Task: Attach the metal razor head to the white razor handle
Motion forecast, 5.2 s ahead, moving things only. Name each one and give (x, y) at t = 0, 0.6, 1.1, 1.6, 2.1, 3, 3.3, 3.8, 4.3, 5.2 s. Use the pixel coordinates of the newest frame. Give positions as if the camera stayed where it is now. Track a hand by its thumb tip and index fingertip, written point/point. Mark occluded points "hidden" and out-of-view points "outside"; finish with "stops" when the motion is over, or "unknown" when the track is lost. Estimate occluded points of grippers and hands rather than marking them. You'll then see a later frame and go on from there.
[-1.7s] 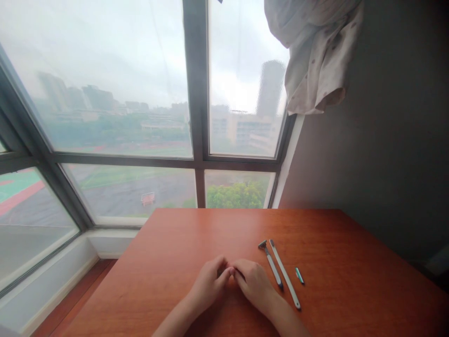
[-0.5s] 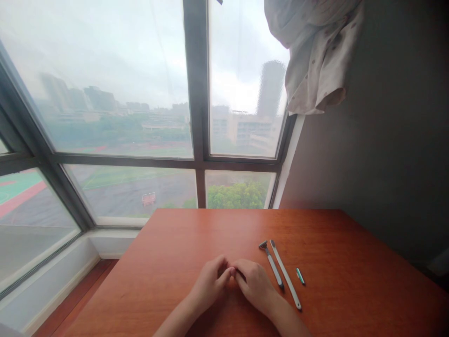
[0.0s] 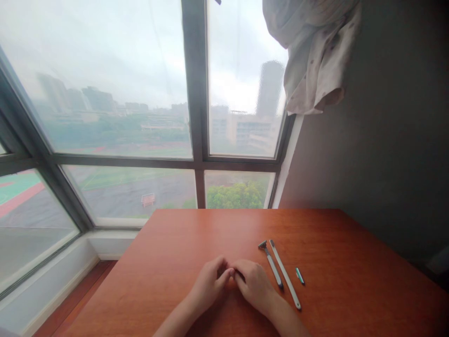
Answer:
metal razor handle: (272, 266) (272, 266) (272, 266) (272, 266) (257, 266) (229, 265) (229, 264) (229, 266) (229, 266) (223, 265)
white toothbrush: (285, 274) (285, 274) (285, 274) (285, 274) (262, 273) (236, 275) stops
razor cartridge with green strip: (262, 244) (262, 244) (262, 244) (262, 244) (251, 244) (225, 245) (227, 245) (226, 244) (226, 244) (217, 245)
left hand: (232, 269)/(226, 278) (233, 270)/(229, 277) (233, 273)/(232, 280) (232, 275)/(235, 279) (232, 275)/(236, 276) (230, 273)/(235, 261) (230, 272)/(236, 261) (217, 261)/(218, 268) (218, 263)/(219, 269) (225, 263)/(221, 265)
right hand: (234, 271)/(232, 277) (234, 271)/(232, 277) (268, 248)/(264, 251) (291, 264)/(286, 260) (267, 264)/(258, 262) (239, 262)/(234, 263) (238, 259)/(232, 259) (253, 255)/(247, 255) (251, 256)/(246, 259) (251, 257)/(245, 259)

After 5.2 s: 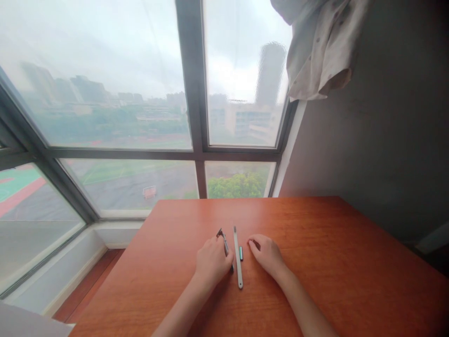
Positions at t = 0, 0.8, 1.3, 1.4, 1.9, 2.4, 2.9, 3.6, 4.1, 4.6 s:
metal razor handle: (227, 250) (225, 247) (223, 240) (227, 243) (234, 246) stops
razor cartridge with green strip: (220, 232) (227, 234) (231, 220) (238, 224) (244, 233) (241, 238) (241, 242) (242, 247) (242, 246) (246, 244)
left hand: (228, 248)/(225, 250) (222, 254)/(222, 254) (222, 238)/(224, 251) (226, 240)/(228, 254) (233, 247)/(234, 259) (232, 245)/(231, 257) (233, 245)/(225, 263) (234, 245)/(223, 266) stops
right hand: (252, 242)/(247, 244) (252, 242)/(247, 243) (251, 240)/(246, 242) (251, 238)/(245, 237) (248, 238)/(243, 239) (244, 244)/(239, 243) (245, 251)/(240, 238) (245, 257)/(239, 239) stops

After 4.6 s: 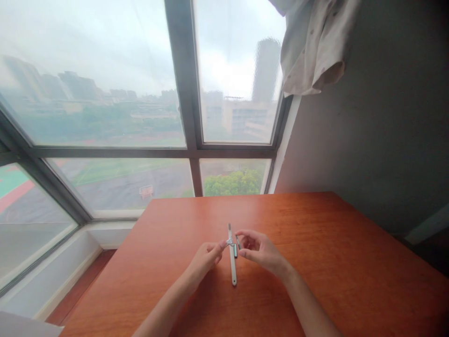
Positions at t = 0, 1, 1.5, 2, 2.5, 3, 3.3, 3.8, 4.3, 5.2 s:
metal razor handle: (225, 245) (224, 243) (219, 236) (220, 236) (221, 237) (221, 237) (218, 235) (217, 234) (219, 236) (216, 232)
white toothbrush: (232, 256) (232, 256) (232, 256) (232, 256) (232, 256) (232, 256) (230, 255) (233, 251) (247, 234) (243, 236)
razor cartridge with green strip: (239, 242) (293, 250) stops
left hand: (225, 241)/(214, 263) (226, 243)/(225, 256) (221, 238)/(221, 247) (222, 239)/(222, 242) (223, 240)/(226, 241) (223, 240)/(225, 241) (221, 237)/(224, 238) (219, 236)/(222, 237) (220, 237)/(224, 239) (216, 234)/(220, 237)
right hand: (239, 253)/(234, 236) (302, 258)/(289, 249) (297, 257)/(287, 247) (252, 248)/(249, 239) (236, 250)/(231, 246) (236, 245)/(232, 244) (227, 249)/(230, 244) (232, 244)/(235, 249) (248, 232)/(243, 237) (243, 236)/(237, 238)

